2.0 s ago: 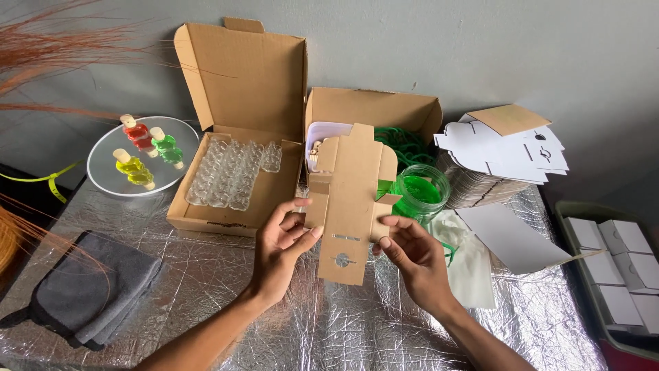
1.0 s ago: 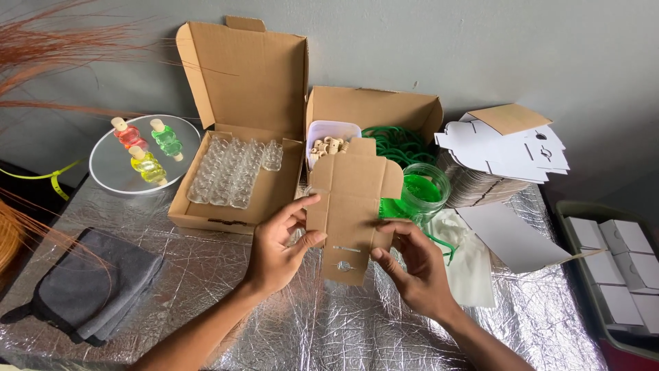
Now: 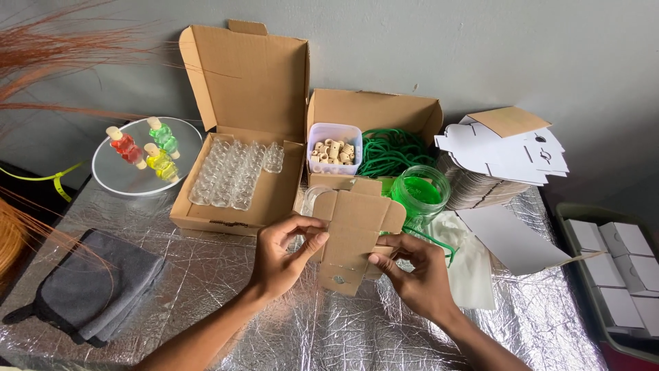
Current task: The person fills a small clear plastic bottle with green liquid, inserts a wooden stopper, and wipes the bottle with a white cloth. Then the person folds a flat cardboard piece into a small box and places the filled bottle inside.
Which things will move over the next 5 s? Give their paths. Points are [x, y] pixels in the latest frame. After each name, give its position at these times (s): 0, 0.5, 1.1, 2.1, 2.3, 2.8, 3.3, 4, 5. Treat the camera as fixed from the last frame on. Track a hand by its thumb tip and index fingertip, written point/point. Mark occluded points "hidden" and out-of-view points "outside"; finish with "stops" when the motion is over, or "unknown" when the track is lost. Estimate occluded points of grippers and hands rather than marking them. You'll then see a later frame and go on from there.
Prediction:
small brown and white cardboard box blank: [353, 235] [350, 238] [358, 240] [366, 263] [360, 265] [365, 243] [360, 293] [351, 292] [366, 299]
left hand: [324, 239]/[325, 228] [340, 257]/[329, 244] [341, 249]/[318, 211] [359, 284]/[347, 255] [353, 282]/[342, 276] [338, 278]/[319, 204] [342, 273]/[354, 261] [339, 257]/[341, 236] [340, 268]/[349, 263]
right hand: [370, 259]/[373, 247] [379, 250]/[373, 236] [372, 253]/[378, 215] [373, 269]/[400, 204] [367, 277]/[395, 206] [384, 273]/[417, 220] [392, 283]/[368, 232] [360, 275]/[353, 275] [380, 276]/[365, 246]

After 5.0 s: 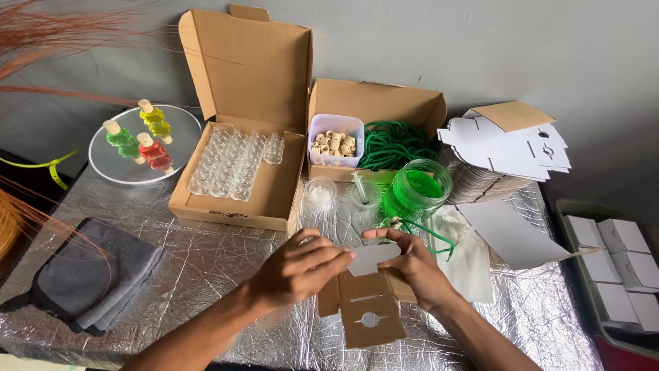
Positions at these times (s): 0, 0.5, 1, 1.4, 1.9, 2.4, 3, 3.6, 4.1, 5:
small brown and white cardboard box blank: [366, 291] [350, 306] [347, 292] [347, 291] [343, 315] [362, 284] [374, 240] [356, 265] [351, 290] [362, 306]
left hand: [340, 260]/[349, 255] [343, 266]/[351, 236] [340, 255]/[316, 262] [338, 251]/[349, 212] [317, 289]/[316, 269] [318, 284]/[337, 215] [346, 273]/[347, 246] [340, 252]/[334, 217] [342, 251]/[335, 238] [346, 256]/[353, 240]
right hand: [380, 269]/[365, 238] [354, 273]/[368, 289] [373, 250]/[359, 256] [379, 251]/[366, 222] [386, 283]/[380, 293] [380, 258]/[368, 268] [399, 238]/[394, 217] [378, 248]/[384, 232] [379, 242]/[374, 241] [368, 252]/[367, 242]

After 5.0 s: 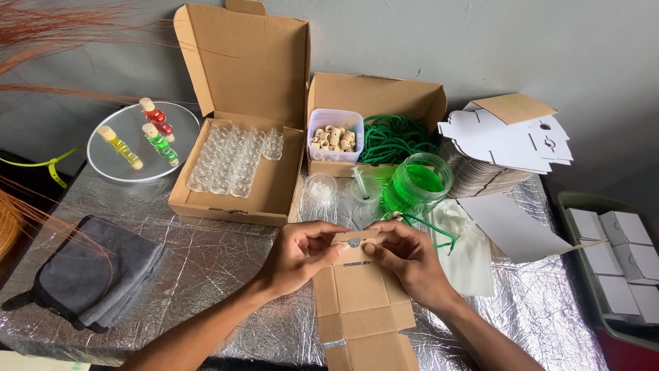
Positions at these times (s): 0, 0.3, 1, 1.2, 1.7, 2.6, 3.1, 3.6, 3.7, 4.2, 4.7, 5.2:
small brown and white cardboard box blank: [362, 301] [353, 291] [355, 299] [357, 299] [359, 303] [352, 293] [357, 304] [354, 301] [355, 299] [357, 306] [352, 302] [352, 293]
left hand: [346, 252]/[353, 235] [342, 253]/[344, 242] [343, 248]/[343, 237] [344, 249]/[342, 238] [342, 248]/[344, 238] [337, 238]/[339, 235] [335, 242]/[346, 238] [341, 239]/[342, 231] [342, 240]/[347, 228] [342, 243]/[352, 233] [326, 237]/[345, 229] [337, 239]/[347, 228]
right hand: [368, 247]/[367, 237] [372, 243]/[365, 224] [369, 242]/[371, 246] [373, 243]/[370, 243] [379, 242]/[373, 243] [374, 235]/[371, 239] [376, 242]/[370, 238] [372, 237]/[367, 234] [372, 237]/[367, 240] [375, 247]/[366, 241] [378, 238]/[363, 235] [370, 241]/[366, 227]

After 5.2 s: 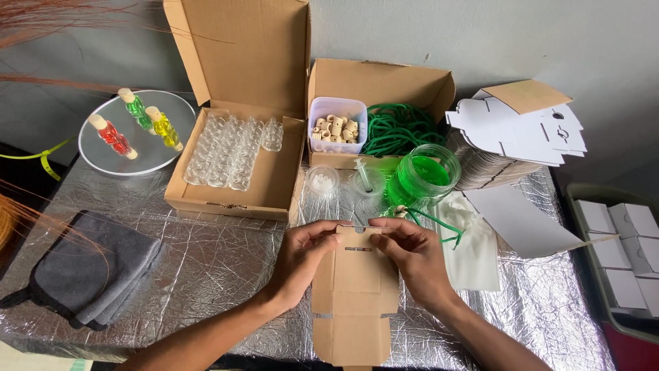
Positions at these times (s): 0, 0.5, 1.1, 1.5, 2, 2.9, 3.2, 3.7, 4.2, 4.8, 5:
small brown and white cardboard box blank: [355, 293] [348, 291] [350, 293] [346, 271] [353, 256] [364, 251] [367, 258] [354, 267] [353, 275] [352, 280] [347, 280]
left hand: [340, 237]/[350, 225] [342, 239]/[350, 228] [330, 232]/[345, 226] [316, 216]/[322, 203] [338, 232]/[337, 235] [344, 239]/[329, 204] [341, 242]/[340, 203] [343, 248]/[341, 215] [344, 253]/[334, 209] [342, 245]/[343, 217] [344, 241]/[346, 220]
right hand: [374, 238]/[370, 223] [371, 237]/[366, 237] [385, 229]/[368, 233] [373, 248]/[361, 244] [373, 243]/[369, 236] [400, 228]/[379, 216] [407, 244]/[401, 202] [397, 227]/[386, 218] [391, 227]/[373, 214] [388, 228]/[379, 212] [386, 232]/[378, 216]

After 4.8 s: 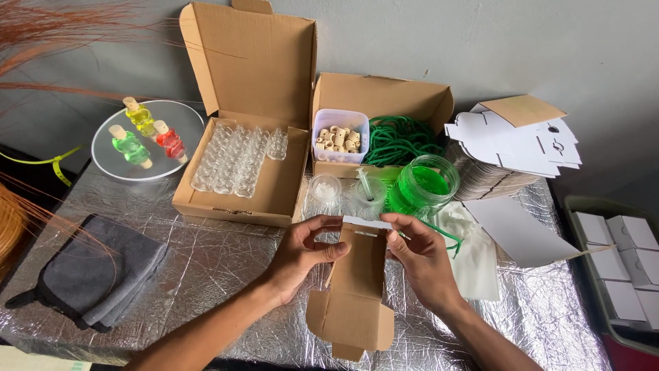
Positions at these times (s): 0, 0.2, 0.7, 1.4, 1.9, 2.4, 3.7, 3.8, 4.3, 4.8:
small brown and white cardboard box blank: [354, 284] [349, 284] [350, 282] [359, 295] [349, 295] [335, 292] [346, 307] [347, 311] [341, 312] [353, 311]
left hand: [345, 250]/[346, 223] [347, 245]/[348, 226] [342, 238]/[346, 229] [348, 251]/[349, 223] [339, 241]/[341, 226] [335, 233]/[344, 227] [342, 263]/[340, 254] [343, 269]/[332, 263] [327, 241]/[337, 257] [344, 271]/[344, 263]
right hand: [389, 234]/[381, 219] [388, 237]/[379, 223] [380, 242]/[376, 230] [373, 251]/[370, 235] [400, 240]/[390, 235] [383, 248]/[381, 246] [365, 257]/[354, 246] [362, 261]/[351, 251] [366, 260]/[350, 255] [355, 273]/[359, 257]

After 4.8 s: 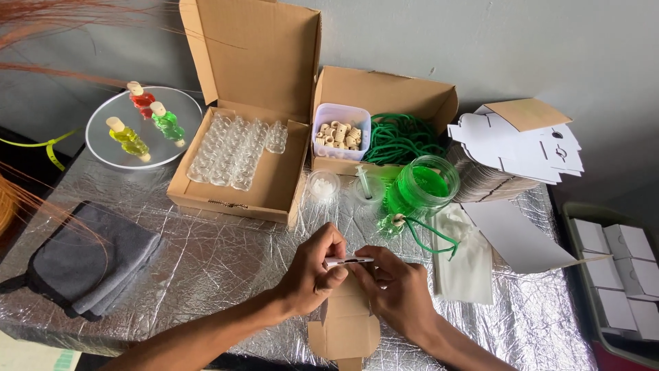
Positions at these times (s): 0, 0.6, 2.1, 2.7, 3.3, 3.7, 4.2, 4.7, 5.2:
small brown and white cardboard box blank: [346, 311] [337, 304] [348, 282] [373, 273] [371, 277] [370, 278] [362, 285] [355, 300] [364, 286]
left hand: [339, 272]/[339, 262] [338, 261]/[332, 238] [343, 275]/[335, 232] [349, 257]/[352, 244] [348, 255]/[350, 243] [347, 254]/[349, 242] [340, 256]/[343, 250] [336, 255]/[333, 256] [348, 254]/[347, 235]
right hand: [350, 272]/[355, 256] [357, 268]/[366, 255] [357, 268]/[363, 217] [382, 246]/[375, 232] [379, 248]/[371, 232] [378, 250]/[369, 233] [364, 257]/[359, 241] [354, 268]/[351, 250] [369, 255]/[366, 234]

